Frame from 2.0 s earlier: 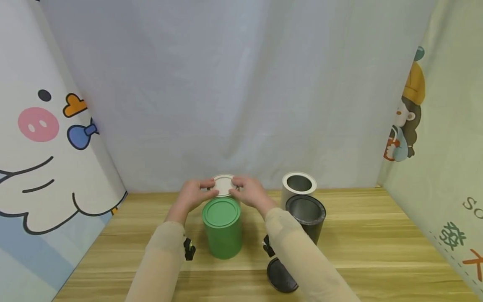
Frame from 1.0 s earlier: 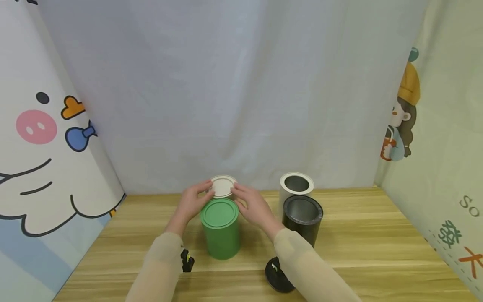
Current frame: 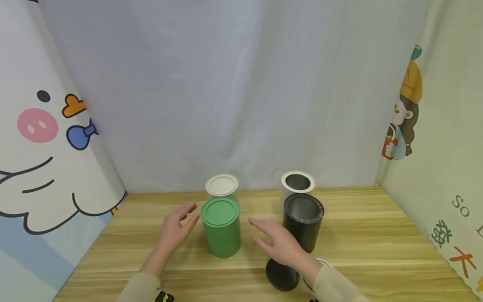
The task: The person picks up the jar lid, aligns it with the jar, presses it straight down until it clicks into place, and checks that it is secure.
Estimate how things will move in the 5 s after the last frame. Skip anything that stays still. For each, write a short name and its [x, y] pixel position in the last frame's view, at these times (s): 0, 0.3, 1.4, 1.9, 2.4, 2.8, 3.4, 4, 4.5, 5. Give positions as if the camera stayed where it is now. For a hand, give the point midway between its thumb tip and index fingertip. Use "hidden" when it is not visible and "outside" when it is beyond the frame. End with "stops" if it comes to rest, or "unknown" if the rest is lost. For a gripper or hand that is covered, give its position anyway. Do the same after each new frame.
left hand: [197, 205] [197, 222] [242, 261] [258, 260] [267, 262] stops
right hand: [248, 224] [257, 235] [284, 263] [284, 266] [284, 267] [283, 266] [281, 265] stops

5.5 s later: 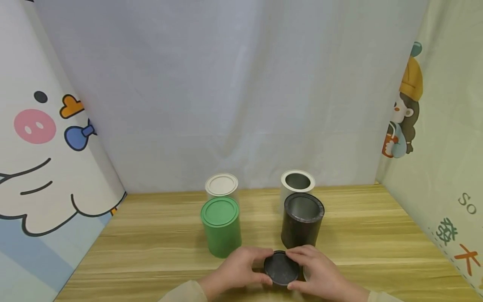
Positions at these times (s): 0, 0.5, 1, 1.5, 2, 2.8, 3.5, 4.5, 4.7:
black round jar lid: [281, 268] [282, 266] [285, 259] [287, 252] [290, 241] [300, 219] [306, 207] stops
left hand: [270, 260] [270, 257] [270, 250] [272, 243] [274, 235] [282, 215] [290, 204] stops
right hand: [279, 261] [280, 258] [283, 254] [286, 247] [290, 238] [301, 218] [309, 205] stops

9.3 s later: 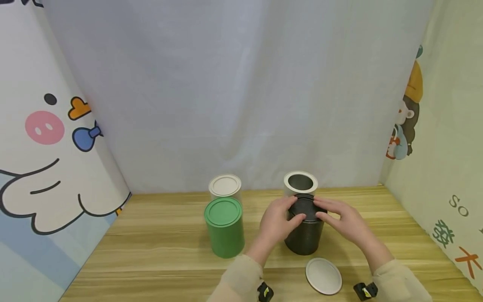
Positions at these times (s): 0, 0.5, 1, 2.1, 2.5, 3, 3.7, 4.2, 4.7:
white round jar lid: [324, 276] [324, 276] [324, 276] [324, 276] [324, 276] [323, 276] [315, 280] [314, 280] [313, 275]
left hand: [294, 203] [295, 207] [296, 219] [305, 260] [305, 262] [303, 270] [302, 274] [300, 273] [299, 266]
right hand: [308, 205] [312, 207] [321, 216] [318, 263] [319, 267] [318, 267] [311, 272] [309, 272] [308, 267]

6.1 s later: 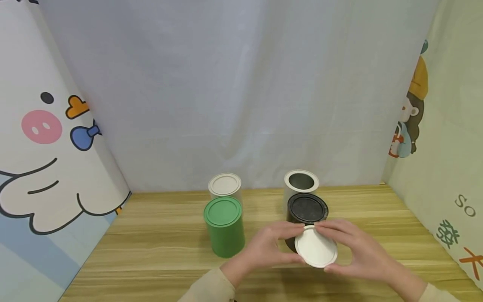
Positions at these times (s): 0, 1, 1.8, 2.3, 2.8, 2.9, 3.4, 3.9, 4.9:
white round jar lid: [316, 247] [309, 218] [308, 189] [305, 179] [303, 178] stops
left hand: [298, 239] [292, 214] [291, 188] [290, 179] stops
right hand: [311, 244] [308, 216] [312, 188] [310, 179] [308, 177] stops

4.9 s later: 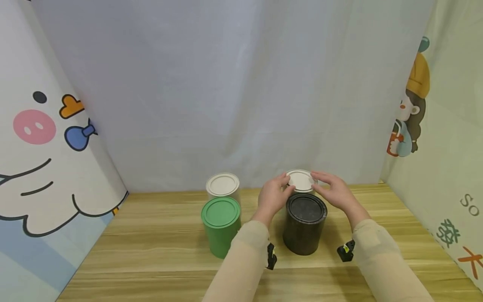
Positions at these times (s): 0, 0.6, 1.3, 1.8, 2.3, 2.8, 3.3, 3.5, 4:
left hand: [287, 179] [285, 181] [285, 183] [286, 183] [284, 184] [283, 184] [285, 189] stops
right hand: [304, 178] [299, 178] [299, 179] [299, 178] [298, 179] [301, 179] [306, 187] stops

